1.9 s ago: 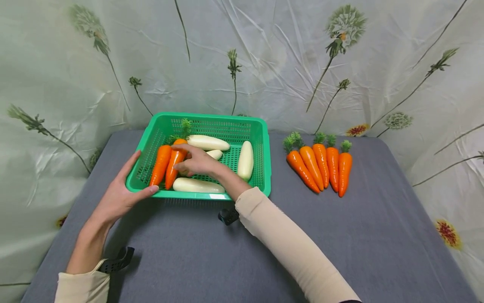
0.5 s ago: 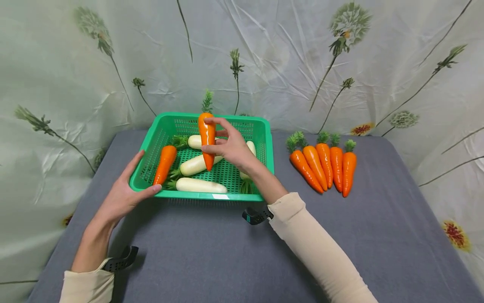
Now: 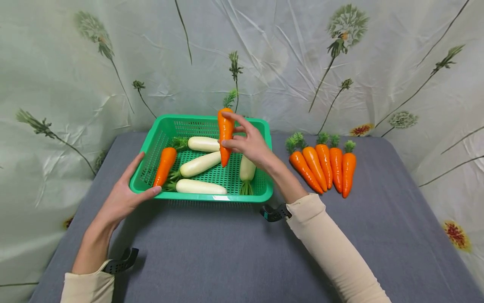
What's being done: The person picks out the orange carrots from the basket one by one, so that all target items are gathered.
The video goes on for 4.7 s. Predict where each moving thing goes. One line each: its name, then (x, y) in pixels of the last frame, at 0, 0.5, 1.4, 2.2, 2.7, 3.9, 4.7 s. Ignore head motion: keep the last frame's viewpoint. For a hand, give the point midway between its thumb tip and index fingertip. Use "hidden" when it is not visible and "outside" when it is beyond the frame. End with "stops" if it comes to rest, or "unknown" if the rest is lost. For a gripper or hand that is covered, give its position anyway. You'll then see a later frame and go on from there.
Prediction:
orange carrot with green top: (225, 134) (245, 131) (274, 129) (307, 130) (333, 137) (357, 161) (356, 170)
right hand: (219, 127) (238, 127) (269, 126) (303, 126) (329, 133) (356, 158) (357, 166)

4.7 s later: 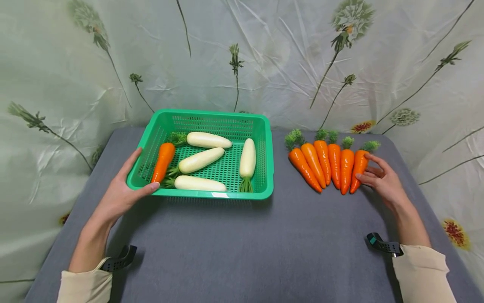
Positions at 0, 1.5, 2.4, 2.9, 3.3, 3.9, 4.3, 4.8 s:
right hand: (359, 164) (347, 143) (295, 130) (268, 129) (242, 133) (209, 139) (191, 147) (172, 155)

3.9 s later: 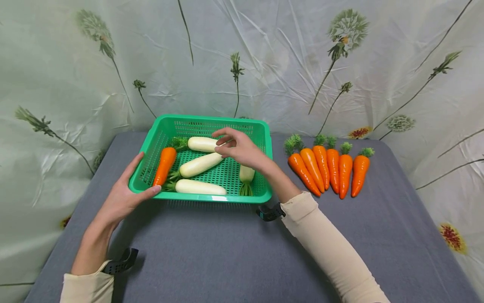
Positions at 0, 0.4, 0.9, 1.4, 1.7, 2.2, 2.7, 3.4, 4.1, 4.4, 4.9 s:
orange carrot with green top: (165, 166) (165, 166) (165, 166) (164, 166) (162, 166) (167, 157) (183, 148) (223, 132) (270, 123) (290, 122) (315, 123)
right hand: (210, 143) (193, 151) (174, 159) (158, 167) (153, 169) (155, 160) (171, 154) (214, 134) (262, 125) (284, 122) (311, 123)

